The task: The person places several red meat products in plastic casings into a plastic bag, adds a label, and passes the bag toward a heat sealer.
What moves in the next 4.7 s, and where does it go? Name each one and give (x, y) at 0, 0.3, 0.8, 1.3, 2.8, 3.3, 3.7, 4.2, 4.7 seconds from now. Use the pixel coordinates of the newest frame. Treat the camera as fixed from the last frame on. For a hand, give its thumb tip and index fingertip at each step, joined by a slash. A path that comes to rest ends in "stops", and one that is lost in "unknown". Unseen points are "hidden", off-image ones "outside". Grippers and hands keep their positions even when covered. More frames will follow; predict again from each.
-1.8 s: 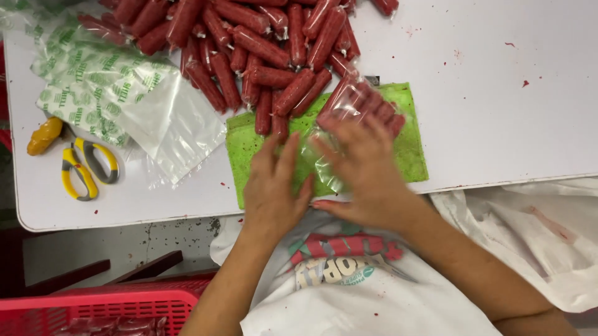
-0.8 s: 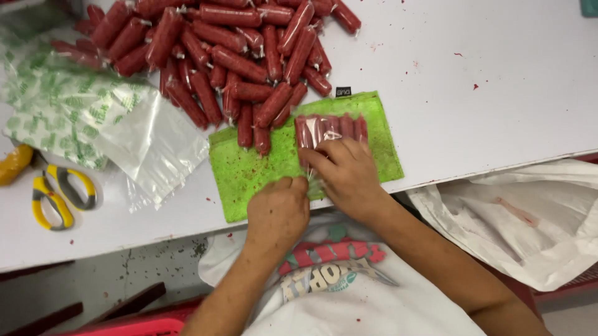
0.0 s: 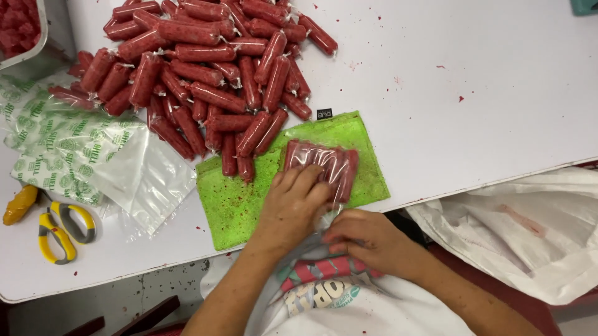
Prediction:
clear bag filled with red sausages: (318, 175) (316, 177) (316, 181) (318, 192) (329, 175) stops
left hand: (330, 198)/(320, 192) (276, 221)/(269, 218) (302, 241)/(308, 229) (282, 215)/(283, 201) unknown
right hand: (332, 246)/(326, 238) (347, 147)/(353, 143) (420, 140)/(396, 119) (316, 171)/(309, 128) outside outside outside (282, 193)/(277, 187) (317, 245)/(316, 243)

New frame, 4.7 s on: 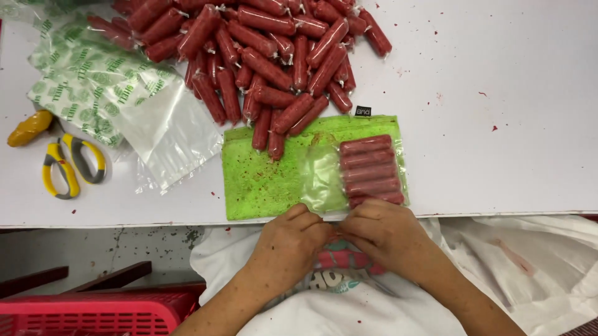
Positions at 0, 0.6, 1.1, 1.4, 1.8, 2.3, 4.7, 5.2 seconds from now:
clear bag filled with red sausages: (363, 173) (363, 172) (366, 172) (369, 170) (364, 175) (359, 171) outside outside
pale green paper label: hidden (300, 184) (347, 179) (366, 168) (369, 174) (362, 168) hidden hidden
left hand: (322, 229)/(332, 236) (296, 185)/(290, 179) (344, 177)/(334, 178) (360, 168)/(350, 171) (330, 218)/(323, 205) (341, 236)/(293, 122) unknown
right hand: (341, 232)/(341, 230) (392, 200)/(399, 156) (369, 207)/(378, 142) (368, 209)/(376, 140) (333, 138)/(324, 136) (415, 152)/(402, 161) outside outside

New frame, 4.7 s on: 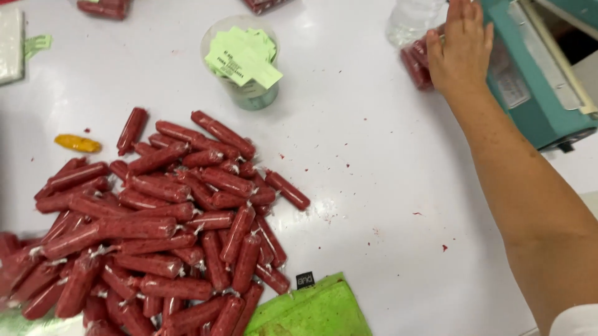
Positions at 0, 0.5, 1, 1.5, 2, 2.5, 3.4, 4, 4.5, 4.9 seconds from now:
clear bag filled with red sausages: (435, 51) (433, 49) (457, 30) (451, 57) (437, 123) stops
clear plastic bag: hidden hidden hidden outside outside outside outside outside (372, 331) outside
red sausage in plastic casing: (227, 319) (227, 319) (227, 319) (227, 319) (227, 319) (227, 319) (216, 312) outside stops
red sausage in plastic casing: (248, 308) (248, 308) (248, 308) (248, 308) (248, 308) (248, 308) (248, 308) outside outside outside
right hand: (433, 34)/outside (430, 42)/(452, 10) (418, 63)/(445, 39) (393, 236)/(385, 233) outside outside outside outside outside outside

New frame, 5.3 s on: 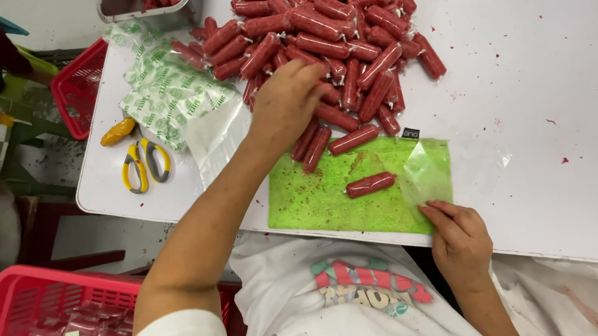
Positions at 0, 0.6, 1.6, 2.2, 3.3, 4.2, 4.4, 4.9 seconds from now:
clear plastic bag: (448, 171) (459, 171) (465, 170) (465, 167) (468, 167) (469, 165) (471, 163) (473, 172)
red sausage in plastic casing: (370, 185) (370, 185) (372, 163) (347, 147) (358, 164) stops
red sausage in plastic casing: (354, 139) (354, 139) (354, 139) (354, 139) (365, 131) (373, 184) (366, 187) (372, 199)
red sausage in plastic casing: (317, 150) (296, 182) (377, 184) (379, 201) stops
red sausage in plastic casing: (335, 117) (335, 117) (335, 117) (335, 117) (335, 117) (335, 117) (335, 117) (358, 148)
left hand: (327, 86)/(324, 79) (265, 191)/(284, 159) (382, 193)/(387, 169) (344, 158)/(340, 150) (363, 140)/(371, 127) (376, 197)/(391, 172) (384, 222)/(381, 186) (373, 154)/(363, 144)
right hand: (448, 217)/(425, 207) (450, 218)/(435, 209) (451, 217)/(438, 204) (452, 218)/(437, 206) (455, 214)/(438, 203) (452, 210)/(439, 201) (450, 209)/(438, 201) (455, 223)/(430, 211)

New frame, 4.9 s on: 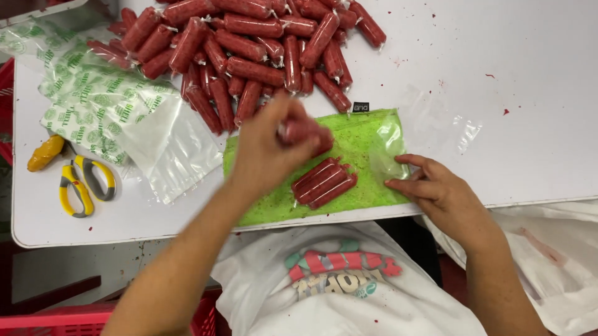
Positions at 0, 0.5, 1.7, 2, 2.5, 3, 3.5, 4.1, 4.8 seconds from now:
clear plastic bag: (420, 140) (419, 135) (380, 157) (402, 171) (386, 155) (377, 160) (371, 156) stops
red sausage in plastic casing: (315, 175) (298, 149) (302, 144) stops
red sausage in plastic casing: (323, 184) (313, 166) (341, 167) (373, 180) (394, 154) (385, 151) (376, 149) stops
red sausage in plastic casing: (334, 191) (320, 175) (338, 180) (372, 204) (410, 165) (401, 169) (394, 173) (390, 173) (399, 173)
red sausage in plastic casing: (305, 133) (315, 152) (352, 163) (361, 166) (386, 138) (376, 146) (363, 133) (360, 131) (369, 132)
red sausage in plastic casing: (254, 71) (254, 71) (254, 71) (254, 71) (254, 71) (254, 71) (254, 71) (254, 71) (308, 207)
left hand: (318, 137)/(305, 128) (325, 188)/(334, 163) (360, 185)/(352, 151) (363, 220)/(376, 148) (394, 171)/(398, 118) (385, 190)/(391, 161) (346, 194)/(362, 182) (284, 142)/(295, 140) (297, 224)/(292, 210)
right hand: (412, 192)/(387, 185) (412, 198)/(390, 164) (379, 198)/(352, 157) (382, 198)/(374, 154) (359, 212)/(342, 194) (395, 159)/(387, 126) (422, 139)/(424, 113) (396, 146)/(398, 123) (405, 146)/(409, 121)

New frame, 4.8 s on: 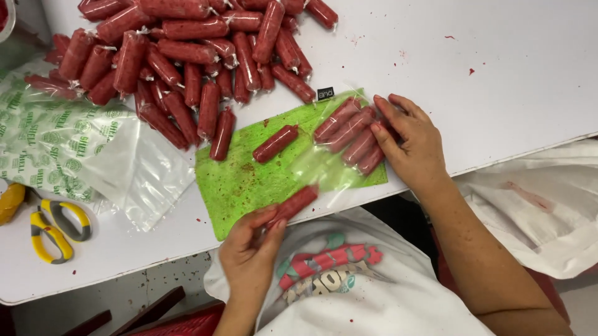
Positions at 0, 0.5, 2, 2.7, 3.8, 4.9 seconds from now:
clear plastic bag: (344, 145) (360, 124) (364, 131) (355, 137) (357, 148) (344, 153)
red sausage in plastic casing: (350, 130) (356, 110) (351, 119) (342, 132) hidden hidden
red sausage in plastic casing: (376, 154) (386, 138) (397, 128) (388, 121) (378, 161) hidden
red sausage in plastic casing: (337, 119) (344, 99) (336, 114) (327, 133) (344, 112) hidden
red sausage in plastic casing: (292, 206) (348, 134) (365, 122) (357, 131) (359, 141) hidden
left hand: (282, 226)/(274, 214) (343, 152)/(343, 141) (333, 162)/(325, 132) (330, 191)/(327, 168) (349, 138)/(347, 126) (238, 123)/(237, 100)
right hand: (377, 126)/(377, 99) (391, 107)/(385, 78) (353, 169)/(344, 163) (380, 168)/(376, 145) (365, 116)/(340, 108) (349, 144)/(351, 90)

